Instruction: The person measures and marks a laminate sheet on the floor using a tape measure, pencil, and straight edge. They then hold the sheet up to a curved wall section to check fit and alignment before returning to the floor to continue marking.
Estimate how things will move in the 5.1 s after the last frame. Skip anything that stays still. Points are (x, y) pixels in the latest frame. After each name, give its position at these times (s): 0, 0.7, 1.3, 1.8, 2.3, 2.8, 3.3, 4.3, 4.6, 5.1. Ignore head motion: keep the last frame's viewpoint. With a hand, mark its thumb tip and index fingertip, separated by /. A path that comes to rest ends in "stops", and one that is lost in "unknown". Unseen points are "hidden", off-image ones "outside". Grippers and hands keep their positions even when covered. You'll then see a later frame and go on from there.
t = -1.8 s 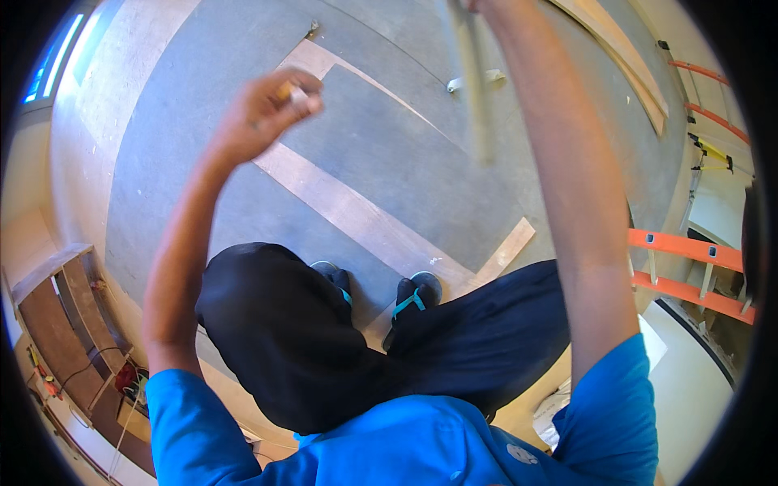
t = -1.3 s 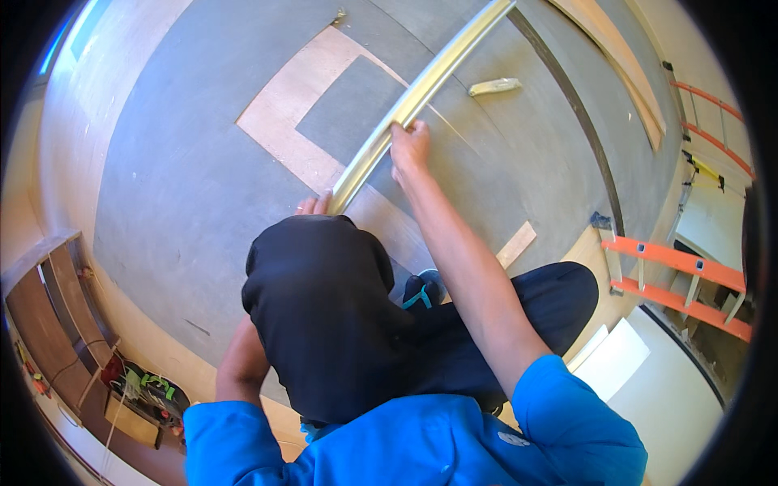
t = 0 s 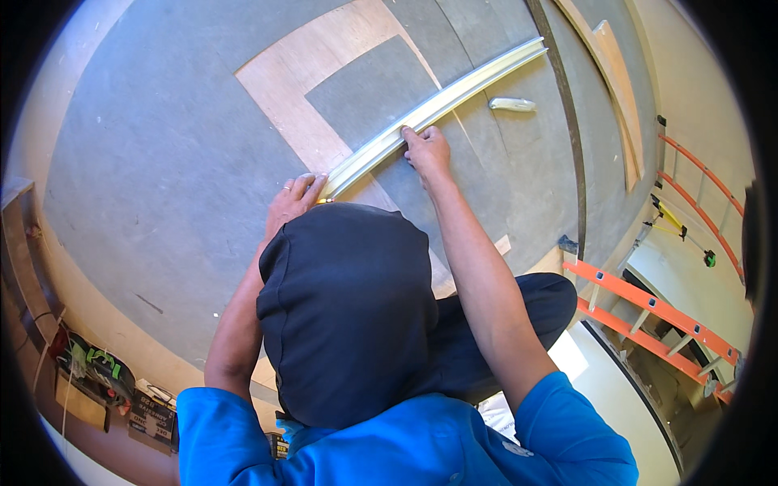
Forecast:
long aluminum straight edge: (395, 136) (391, 137) (392, 138) (390, 137) (392, 136) (393, 134) (393, 134) (413, 119) (414, 119) (408, 121)

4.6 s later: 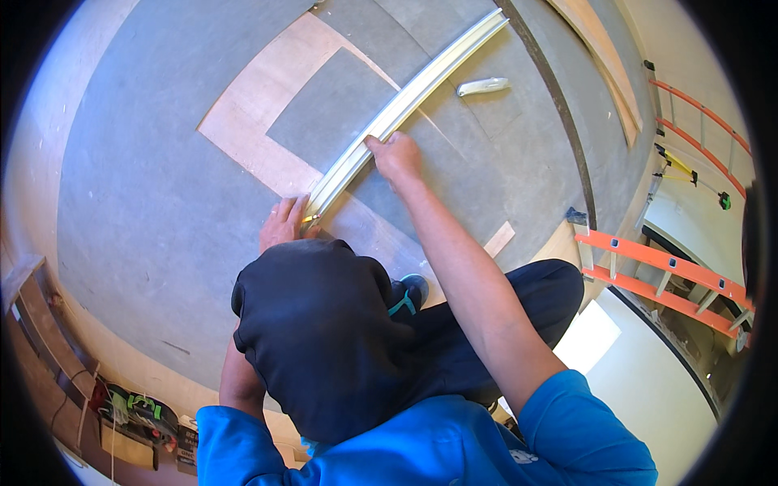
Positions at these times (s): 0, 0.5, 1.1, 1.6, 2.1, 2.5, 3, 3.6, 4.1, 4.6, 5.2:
long aluminum straight edge: (379, 128) (372, 132) (372, 132) (373, 130) (383, 127) (380, 131) (370, 132) (283, 26) outside stops
yellow pencil: (310, 219) (310, 219) (309, 218) (271, 129) (376, 90) (368, 101) (258, 177) (185, 119) (361, 82) (471, 399) (368, 183)
gray rectangular laminate sheet: (384, 187) (384, 187) (384, 187) (384, 187) (384, 187) (384, 187) (384, 187) (384, 187) (384, 187) (420, 187) (428, 297)
left hand: (314, 230)/(305, 197) (315, 230)/(305, 195) (314, 229)/(304, 195) (291, 123)/(290, 136) (390, 92)/(388, 88) (381, 103)/(380, 101) (279, 181)/(275, 178) (188, 129)/(179, 100) (379, 122)/(402, 125) (547, 358)/(545, 340) (431, 164)/(378, 207)
right hand: (367, 140)/(381, 147) (366, 140)/(382, 152) (365, 139)/(384, 155) (366, 139)/(380, 147) (368, 138)/(384, 145) (364, 135)/(381, 142) (366, 136)/(377, 142) (501, 171)/(510, 160) (481, 209)/(495, 201) (511, 221)/(508, 211) (556, 384)/(558, 357)

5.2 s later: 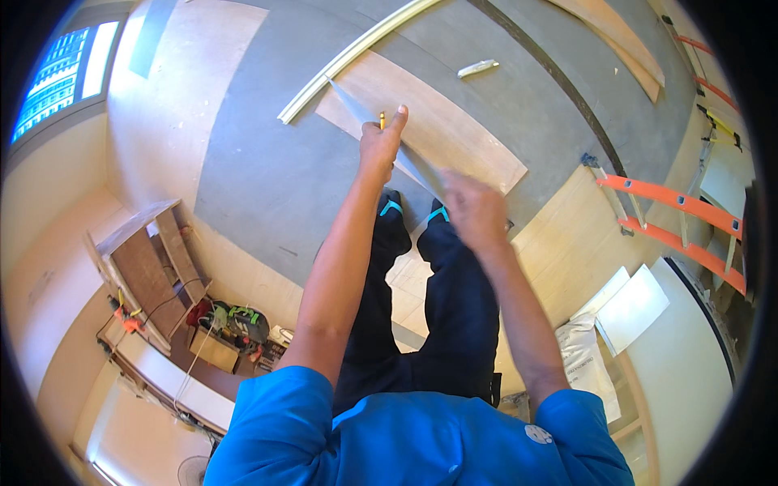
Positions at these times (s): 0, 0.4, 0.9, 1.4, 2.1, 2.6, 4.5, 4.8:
yellow pencil: (382, 122) (291, 185) (157, 381) outside (301, 425) hidden (195, 462) (184, 467)
gray rectangular laminate sheet: (410, 164) (358, 185) (245, 205) (288, 338) (260, 379) (252, 395) (141, 411) (132, 429)
left hand: (400, 112)/(390, 131) (320, 193)/(323, 181) (187, 383)/(182, 354) outside (309, 425)/(312, 423) (317, 430)/(320, 421) (189, 460)/(191, 460) (177, 464)/(180, 467)
right hand: (450, 189)/(444, 172) (374, 327)/(370, 288) (518, 309)/(516, 271) (292, 484)/(258, 397) (256, 454)/(236, 428) (235, 443)/(228, 429) (129, 433)/(126, 427) (118, 442)/(114, 438)

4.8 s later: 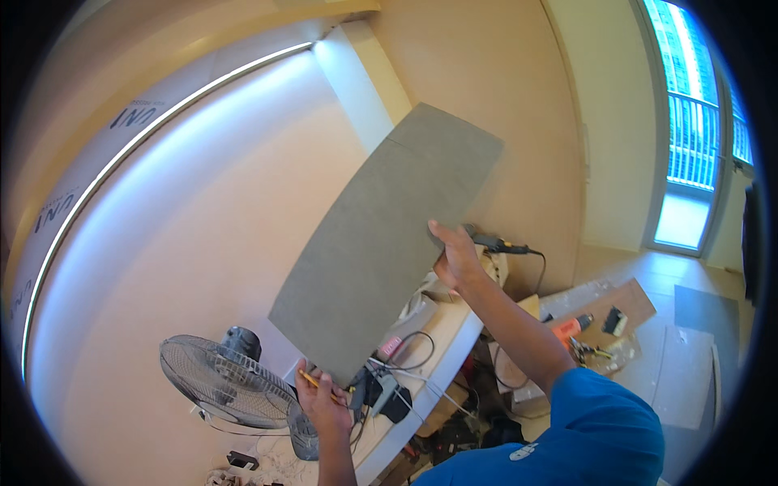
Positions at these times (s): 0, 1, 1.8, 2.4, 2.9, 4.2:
yellow pencil: (314, 383) (230, 133) (219, 124) (217, 129) (215, 127) (212, 124)
gray rectangular laminate sheet: (379, 233) (313, 74) stops
left hand: (327, 373)/(304, 358) (251, 126)/(236, 122) (241, 115)/(228, 110) (239, 121)/(227, 116) stops
right hand: (432, 220)/(429, 207) (349, 69)/(345, 68) (343, 68)/(338, 68) stops

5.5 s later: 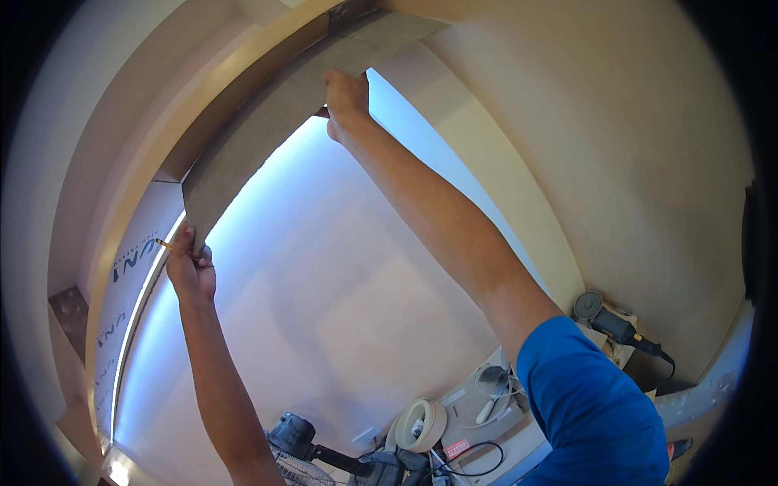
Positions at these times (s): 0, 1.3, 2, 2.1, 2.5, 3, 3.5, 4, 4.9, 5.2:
yellow pencil: (167, 244) (180, 236) (173, 226) (175, 226) (188, 229) (193, 233) (181, 239) (178, 234) (162, 233) (181, 235)
gray rectangular laminate sheet: (282, 107) (262, 106) (252, 110) (254, 109) (263, 122) (270, 128) (272, 113) (271, 109) (254, 105) (275, 109)
left hand: (187, 227)/(190, 219) (185, 212)/(186, 213) (182, 203)/(180, 195) (184, 203)/(182, 193) (200, 211)/(197, 193) (206, 214)/(199, 202) (197, 218)/(191, 205) (193, 212)/(193, 201) (170, 206)/(176, 201) (198, 215)/(198, 201)
right hand: (323, 74)/(332, 67) (329, 48)/(329, 45) (325, 35)/(324, 32) (327, 37)/(326, 33) (336, 53)/(337, 49) (340, 78)/(339, 78) (324, 71)/(321, 72) (324, 66)/(326, 62) (310, 37)/(305, 39) (328, 65)/(320, 67)

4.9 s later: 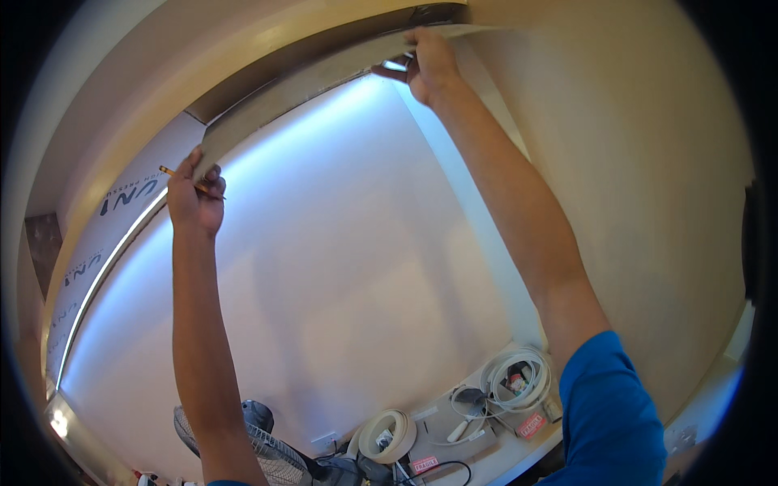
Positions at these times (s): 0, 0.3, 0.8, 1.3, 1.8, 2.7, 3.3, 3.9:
yellow pencil: (177, 176) (194, 185) (202, 188) (206, 186) (206, 189) (204, 190) (203, 185) (220, 228)
gray rectangular laminate sheet: (328, 73) (342, 85) (346, 102) (344, 102) (338, 109) (342, 106) (340, 106) (340, 128)
left hand: (196, 148)/(204, 145) (220, 168)/(223, 154) (231, 175)/(223, 160) (232, 173)/(222, 159) (234, 175)/(222, 160) (231, 174)/(220, 161) (235, 172)/(223, 160) (244, 206)/(232, 194)
right hand: (405, 30)/(397, 29) (410, 62)/(399, 61) (406, 87)/(398, 89) (408, 88)/(402, 92) (406, 90)/(400, 95) (404, 90)/(395, 95) (409, 88)/(402, 90) (418, 101)/(408, 103)

